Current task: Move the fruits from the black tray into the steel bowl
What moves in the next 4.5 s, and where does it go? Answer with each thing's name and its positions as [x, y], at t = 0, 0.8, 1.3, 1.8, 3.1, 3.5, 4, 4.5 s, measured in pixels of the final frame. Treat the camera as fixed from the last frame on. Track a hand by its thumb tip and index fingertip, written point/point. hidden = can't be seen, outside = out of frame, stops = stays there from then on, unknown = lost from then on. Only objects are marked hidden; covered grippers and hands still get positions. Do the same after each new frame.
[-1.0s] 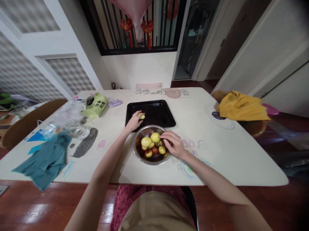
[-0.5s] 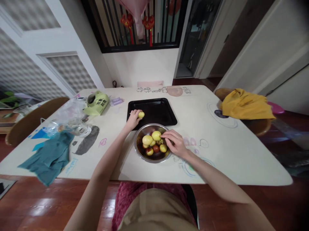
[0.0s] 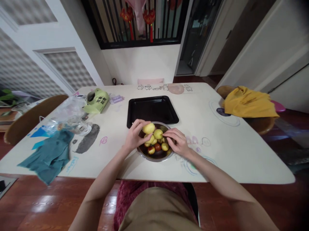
yellow lemon: [149, 128] [157, 145] [157, 144] stops
left hand: [151, 132]/[150, 124] [159, 149]/[159, 142] [161, 150]/[158, 138] [160, 150]/[154, 140] [161, 150]/[162, 132] [160, 148]/[163, 131] [160, 150]/[162, 131] [160, 152]/[162, 131]

